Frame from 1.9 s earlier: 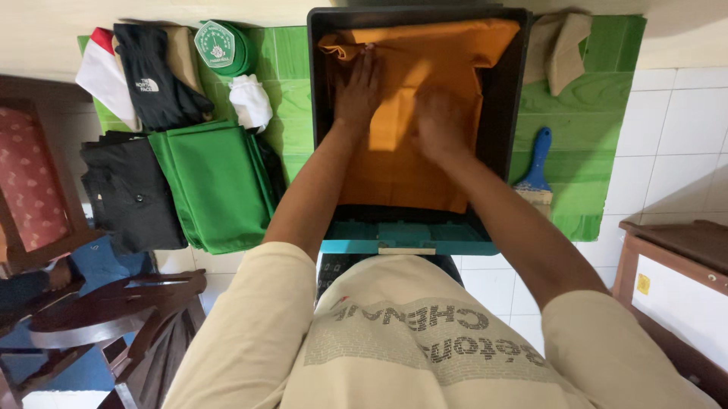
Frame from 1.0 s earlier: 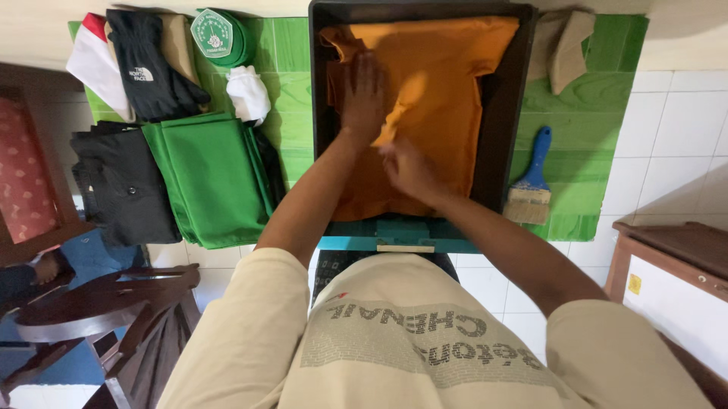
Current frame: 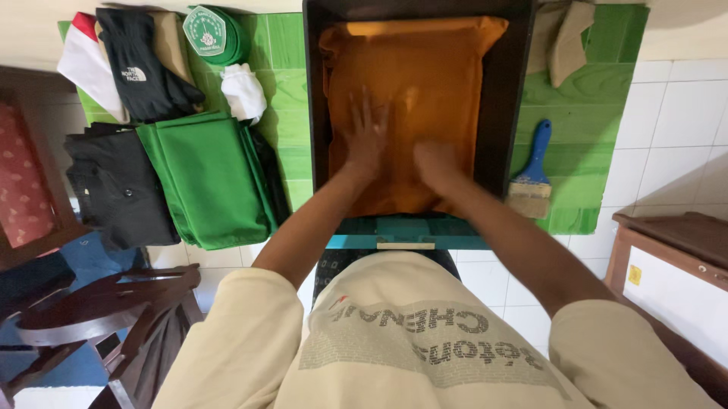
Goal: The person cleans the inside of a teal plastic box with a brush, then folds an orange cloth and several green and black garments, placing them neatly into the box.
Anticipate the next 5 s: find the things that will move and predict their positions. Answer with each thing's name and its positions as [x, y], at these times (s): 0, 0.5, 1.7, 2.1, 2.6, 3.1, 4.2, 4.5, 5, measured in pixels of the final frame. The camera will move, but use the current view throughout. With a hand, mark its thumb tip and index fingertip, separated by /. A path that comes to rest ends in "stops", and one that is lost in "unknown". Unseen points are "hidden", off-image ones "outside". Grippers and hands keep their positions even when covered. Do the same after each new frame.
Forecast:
orange cloth: [406, 114] [407, 114] [406, 120] [404, 125] [417, 139] [472, 166] [435, 156] [413, 165] [445, 176]
left hand: [373, 141]/[387, 92] [370, 175]/[391, 114] [377, 111]/[357, 45] [386, 118]/[373, 60] [351, 59]/[360, 41] [334, 136]/[330, 116] [332, 166]/[321, 162] [296, 139]/[294, 133] [245, 158]/[254, 162]
right hand: [427, 160]/[424, 152] [436, 186]/[434, 187] [436, 108]/[447, 45] [456, 34]/[455, 25] [485, 83]/[490, 76] [614, 144]/[627, 123] [529, 143]/[528, 141] [540, 139]/[540, 134] [658, 138]/[666, 137]

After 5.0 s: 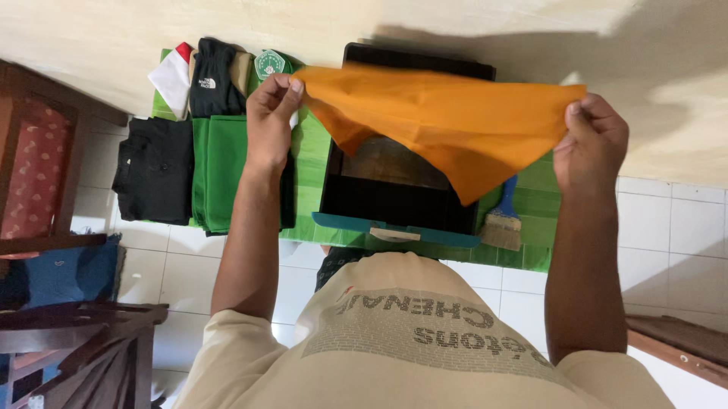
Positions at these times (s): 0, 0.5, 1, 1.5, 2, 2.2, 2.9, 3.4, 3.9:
orange cloth: [432, 119] [419, 184] [419, 175] [431, 111] [461, 116] [451, 133] [414, 96] [537, 58] [458, 69]
left hand: [298, 84]/[303, 91] [347, 196]/[346, 202] [320, 161]/[320, 159] [284, 72]/[272, 76] [420, 54]/[428, 9] [478, 33]/[503, 6] outside [358, 101]/[351, 96] [298, 30]/[279, 8]
right hand: [571, 109]/[573, 104] [523, 203]/[511, 206] [516, 179]/[511, 184] [590, 74]/[586, 98] [512, 36]/[519, 35] [500, 39]/[501, 38] [508, 78]/[514, 69] outside [692, 3]/[691, 1]

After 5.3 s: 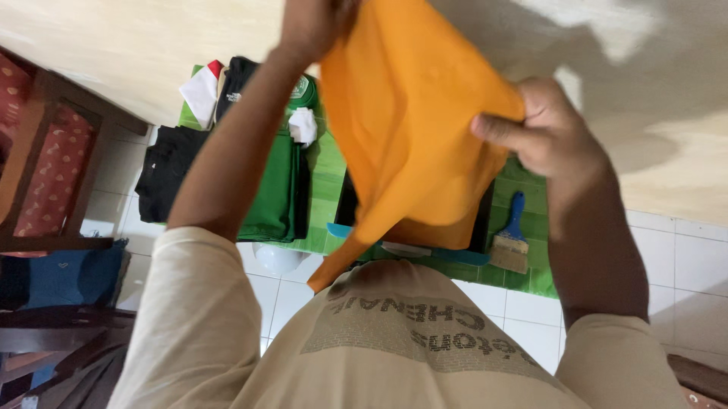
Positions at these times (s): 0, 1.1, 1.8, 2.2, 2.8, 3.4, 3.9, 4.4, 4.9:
orange cloth: [415, 125] [466, 124] [457, 131] [452, 122] [441, 149] [450, 126] [428, 164] [428, 159] [421, 171]
left hand: outside/[348, 10] [334, 100]/[343, 98] [356, 99]/[344, 63] [348, 87]/[334, 50] [327, 132]/[320, 103] [333, 133]/[320, 127] [370, 105]/[360, 98] [390, 109]/[387, 92] [401, 202]/[403, 164]
right hand: [475, 123]/[467, 132] [624, 49]/[606, 41] [577, 106]/[600, 66] [575, 89]/[587, 56] [570, 140]/[581, 134] [580, 134]/[586, 136] [509, 120]/[514, 117] [484, 125]/[517, 102] [441, 174]/[478, 144]

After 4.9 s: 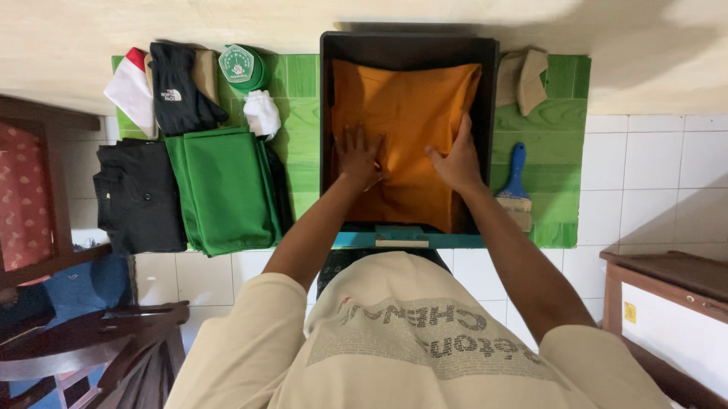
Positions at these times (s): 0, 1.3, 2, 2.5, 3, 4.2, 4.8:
orange cloth: [404, 142] [401, 124] [395, 110] [399, 125] [395, 129] [388, 128] [320, 132]
left hand: [388, 177]/[383, 133] [405, 138]/[391, 89] [396, 131]/[364, 68] [376, 169]/[389, 134] [374, 169]/[376, 137] [391, 119]/[380, 90] [228, 214]/[199, 203]
right hand: [427, 146]/[466, 105] [416, 156]/[441, 114] [406, 112]/[441, 71] [439, 204]/[438, 203] [429, 155]/[437, 126] [405, 112]/[432, 81] [294, 194]/[299, 180]

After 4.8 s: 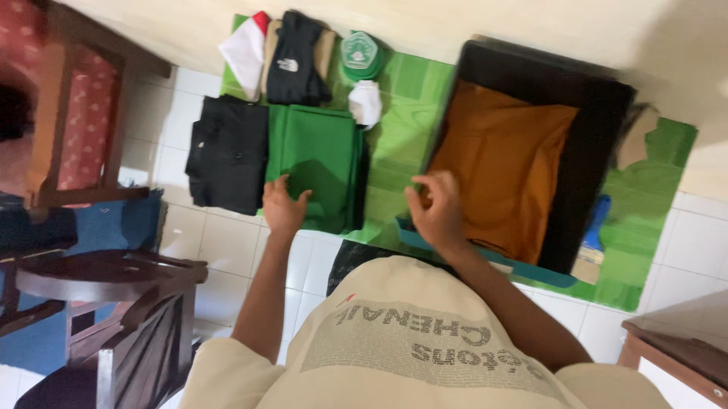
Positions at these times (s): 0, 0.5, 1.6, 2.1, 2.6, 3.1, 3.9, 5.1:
folded green garment: [316, 167] [321, 169] [508, 183] [609, 183] [582, 188] [508, 189] [513, 131] [548, 128]
left hand: [309, 193]/[286, 175] [300, 201]/[281, 194] [520, 245]/[536, 186] [549, 231]/[530, 162] [545, 240]/[543, 208] [484, 225]/[479, 174] [484, 112]/[494, 87] [484, 172]/[459, 124]
right hand: [405, 192]/[413, 180] [344, 179]/[356, 170] [544, 201]/[518, 179] [640, 225]/[630, 181] [639, 201]/[630, 171] [524, 181]/[520, 164] [536, 157]/[536, 149] [574, 149]/[588, 146]

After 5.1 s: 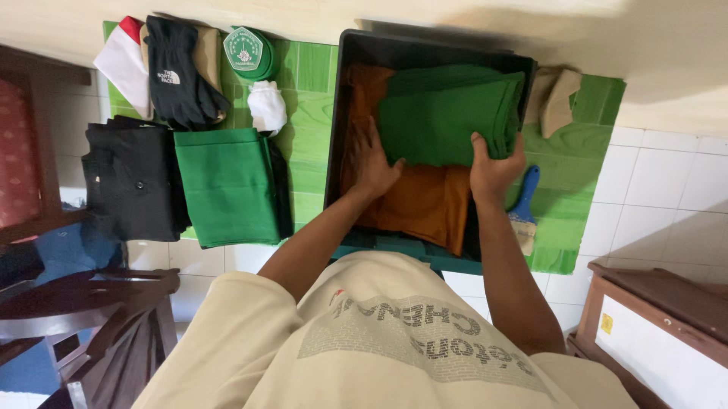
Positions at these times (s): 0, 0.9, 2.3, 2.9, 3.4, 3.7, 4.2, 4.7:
folded green garment: [449, 116] [437, 108] [419, 107] [413, 116] stops
folded green garment with waistband: [227, 187] [227, 187] [227, 187] [227, 187] [230, 192] [201, 207] [282, 179] [411, 170]
left hand: [404, 162]/[369, 115] [384, 119]/[379, 106] [399, 129]/[385, 79] [208, 203]/[179, 194] [215, 205]/[210, 176] [207, 224]/[206, 184] [240, 225]/[257, 181] [361, 201]/[335, 163]
right hand: [479, 136]/[494, 129] [482, 130]/[501, 98] [408, 152]/[432, 106] [314, 200]/[334, 161] [284, 205]/[299, 170] [273, 194]/[276, 170] [328, 198]/[320, 165] [439, 175]/[433, 145]

